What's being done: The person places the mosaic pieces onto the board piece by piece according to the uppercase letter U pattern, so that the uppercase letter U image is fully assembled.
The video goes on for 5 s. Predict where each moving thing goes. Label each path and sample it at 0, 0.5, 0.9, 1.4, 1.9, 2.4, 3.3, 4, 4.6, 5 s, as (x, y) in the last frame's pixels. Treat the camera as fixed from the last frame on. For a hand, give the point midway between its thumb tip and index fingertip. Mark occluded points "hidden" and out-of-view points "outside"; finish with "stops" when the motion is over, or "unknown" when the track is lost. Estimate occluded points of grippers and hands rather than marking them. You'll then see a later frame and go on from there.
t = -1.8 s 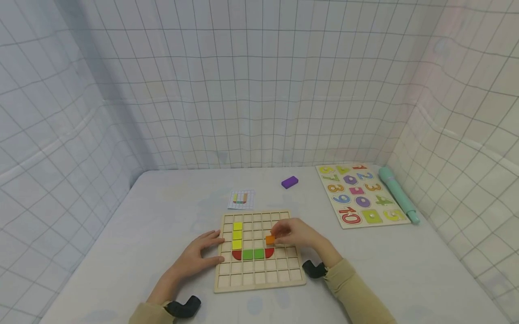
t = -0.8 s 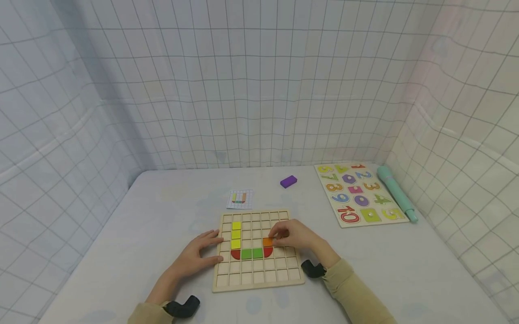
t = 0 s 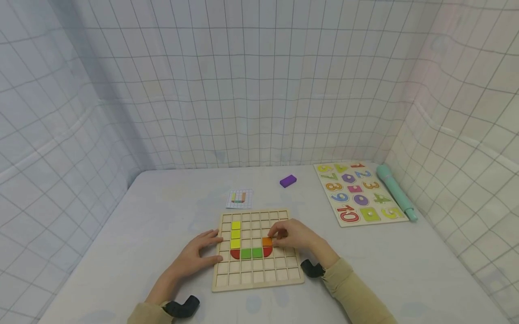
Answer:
orange square mosaic tile: hidden hidden hidden (297, 228) (298, 228) (298, 228) (297, 226) (290, 217) (269, 218) (266, 226)
right hand: (262, 241) (262, 240) (269, 229) (286, 219) (290, 223) (290, 224) (291, 225) (284, 216) (264, 218) (260, 226)

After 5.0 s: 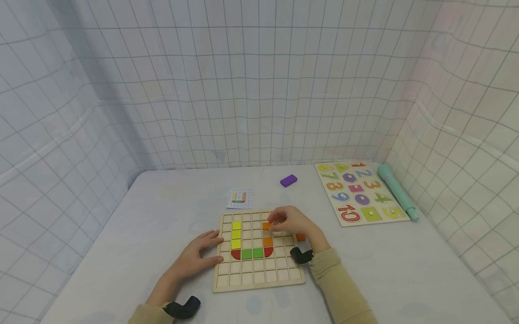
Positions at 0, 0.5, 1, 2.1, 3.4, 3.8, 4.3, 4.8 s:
right hand: (261, 226) (260, 230) (260, 230) (268, 223) (290, 228) (290, 230) stops

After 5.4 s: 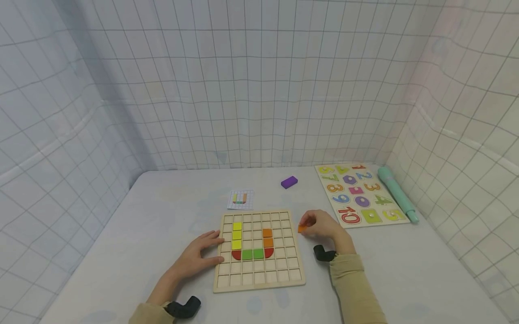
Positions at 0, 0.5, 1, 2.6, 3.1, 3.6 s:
orange square mosaic tile: (302, 229) (295, 222) (277, 219) (266, 223) stops
right hand: (293, 229) (286, 222) (268, 219) (256, 224) stops

